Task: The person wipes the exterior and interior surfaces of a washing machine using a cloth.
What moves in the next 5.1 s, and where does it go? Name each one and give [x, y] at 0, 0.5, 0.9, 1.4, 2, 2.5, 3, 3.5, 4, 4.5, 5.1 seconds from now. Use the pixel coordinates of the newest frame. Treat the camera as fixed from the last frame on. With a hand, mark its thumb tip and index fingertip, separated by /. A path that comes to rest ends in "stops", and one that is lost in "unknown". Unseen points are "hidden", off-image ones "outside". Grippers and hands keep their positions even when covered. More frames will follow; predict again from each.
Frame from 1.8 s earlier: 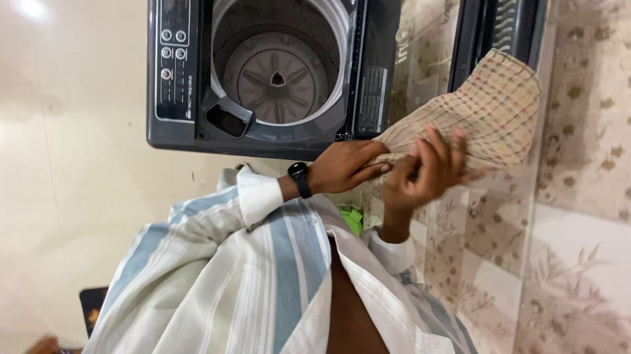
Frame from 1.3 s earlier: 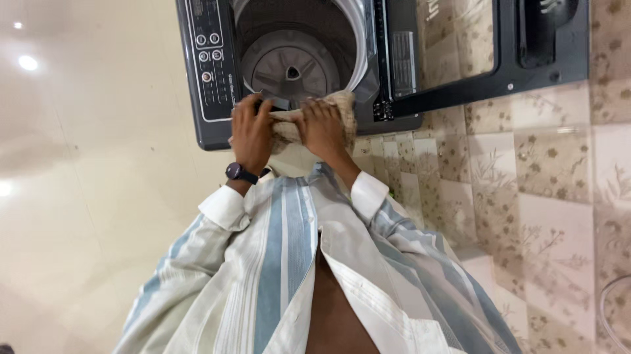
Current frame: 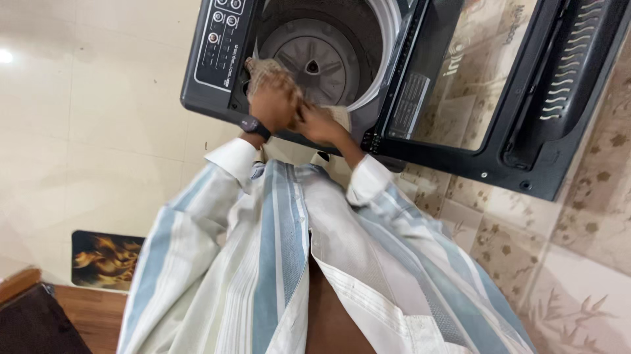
beige checked cloth: [291, 96] [304, 103] [257, 94] [251, 94] [204, 55] [205, 68] [203, 15] outside outside outside outside
left hand: [296, 98]/[294, 86] [317, 126]/[312, 115] [252, 123]/[245, 113] [248, 116]/[239, 101] [208, 80]/[198, 55] [207, 105]/[199, 76] [206, 61]/[201, 27] outside outside outside outside
right hand: [293, 124]/[300, 102] [323, 146]/[324, 126] [268, 149]/[259, 118] [260, 144]/[252, 116] [208, 104]/[209, 74] [202, 119]/[206, 89] [208, 78]/[215, 46] outside outside outside outside

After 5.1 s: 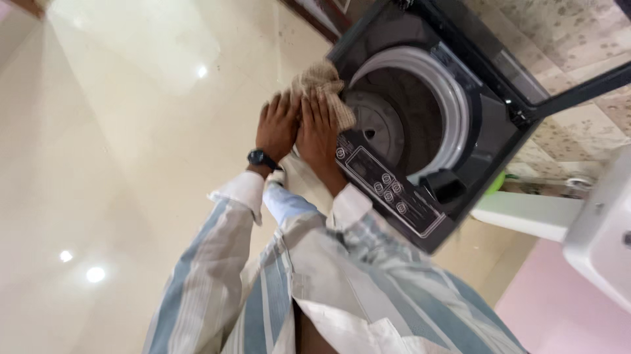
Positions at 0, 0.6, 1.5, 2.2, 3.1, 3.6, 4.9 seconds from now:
beige checked cloth: [319, 95] [329, 60] [361, 25] [295, 110] [280, 109] [265, 135] [329, 111]
left hand: [300, 124]/[298, 99] [313, 83]/[322, 60] [332, 55]/[345, 27] [259, 148]/[273, 106] [281, 111]/[295, 75] [254, 132]/[266, 123] [320, 85]/[327, 51]
right hand: [302, 123]/[306, 100] [316, 81]/[327, 60] [335, 42]/[354, 19] [281, 150]/[284, 130] [301, 124]/[305, 112] [286, 144]/[283, 122] [313, 94]/[340, 88]

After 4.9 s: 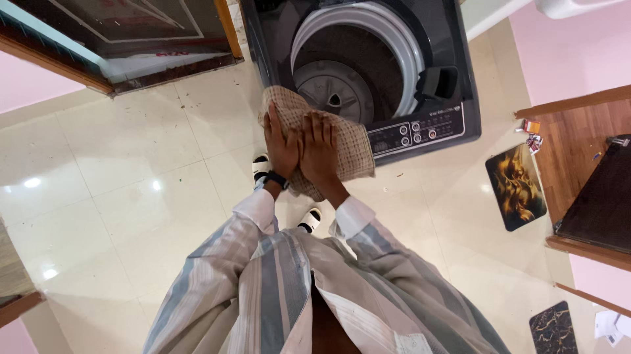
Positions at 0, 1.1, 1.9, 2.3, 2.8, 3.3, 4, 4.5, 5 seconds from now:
beige checked cloth: [320, 138] [279, 66] [339, 147] [358, 144] [373, 135] [346, 134] [436, 103] [430, 138] [370, 156]
left hand: [293, 129]/[270, 103] [277, 55]/[249, 22] [358, 154]/[352, 130] [346, 162]/[352, 138] [379, 150]/[393, 124] [346, 157]/[359, 132] [483, 122]/[493, 98] [421, 159]/[428, 136] [370, 166]/[361, 148]
right hand: [297, 140]/[308, 114] [282, 68]/[300, 52] [362, 175]/[371, 157] [350, 157]/[365, 140] [378, 151]/[394, 134] [335, 161]/[353, 145] [483, 116]/[473, 109] [437, 150]/[448, 134] [394, 149]/[400, 128]

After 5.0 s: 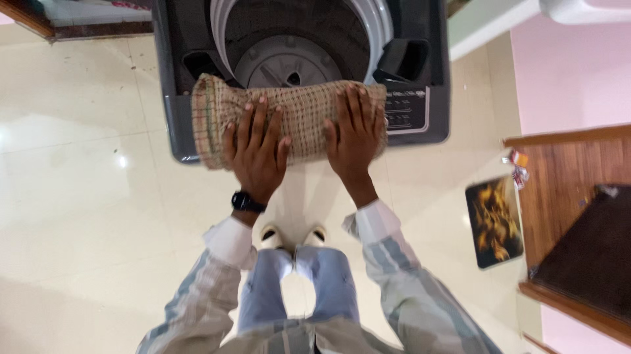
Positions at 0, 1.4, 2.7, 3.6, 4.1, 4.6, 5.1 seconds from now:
beige checked cloth: [291, 122] [297, 140] [317, 160] [335, 157] [321, 129] [275, 146] [256, 153]
left hand: [286, 134]/[277, 106] [285, 144]/[271, 133] [312, 155]/[307, 144] [316, 160]/[315, 148] [296, 135]/[283, 120] [259, 147]/[234, 140] [228, 161]/[198, 155]
right hand: [328, 119]/[340, 90] [324, 136]/[328, 129] [335, 152]/[350, 143] [354, 152]/[372, 146] [349, 129]/[365, 119] [292, 144]/[297, 139] [267, 149]/[269, 141]

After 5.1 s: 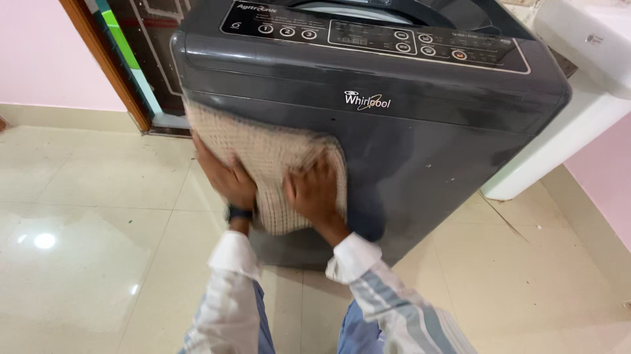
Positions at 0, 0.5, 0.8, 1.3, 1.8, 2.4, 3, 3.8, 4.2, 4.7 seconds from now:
beige checked cloth: [271, 165] [244, 77] [256, 144] [304, 88] [320, 178] [365, 116] [413, 130] [407, 139] [329, 183] [284, 76]
left hand: [231, 153]/[196, 136] [190, 60]/[171, 50] [229, 138]/[194, 121] [272, 71]/[243, 43] [287, 165]/[274, 148] [344, 107]/[337, 74] [396, 124]/[398, 90] [386, 129]/[390, 93] [311, 168]/[300, 151] [229, 45]/[210, 14]
right hand: [287, 176]/[292, 156] [257, 80]/[260, 43] [269, 166]/[270, 152] [353, 91]/[363, 84] [361, 168]/[372, 153] [409, 117]/[437, 90] [461, 120]/[485, 106] [448, 141]/[477, 123] [366, 178]/[381, 174] [341, 80]/[362, 43]

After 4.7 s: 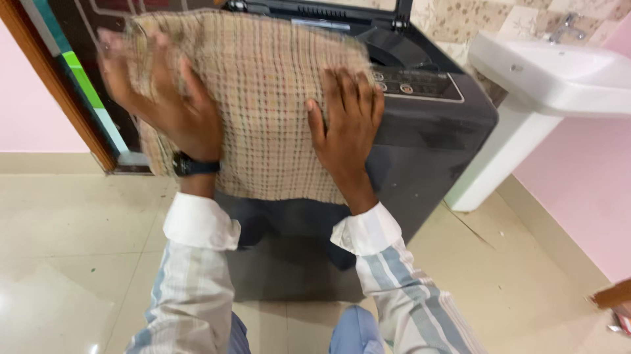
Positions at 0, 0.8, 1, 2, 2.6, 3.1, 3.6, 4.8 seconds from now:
beige checked cloth: [258, 106] [320, 139] [330, 124] [386, 151] [379, 202] [318, 234] [303, 141] [393, 156]
left hand: [204, 80]/[186, 53] [284, 127]/[278, 105] [290, 92]/[283, 64] [359, 146]/[350, 124] [363, 203]/[357, 194] [298, 231]/[285, 224] [260, 136]/[241, 121] [374, 171]/[377, 139]
right hand: [310, 108]/[327, 76] [375, 152]/[397, 136] [400, 100]/[419, 81] [428, 147]/[460, 132] [439, 191]/[455, 183] [349, 221]/[365, 208] [351, 139]/[381, 116] [438, 172]/[469, 160]

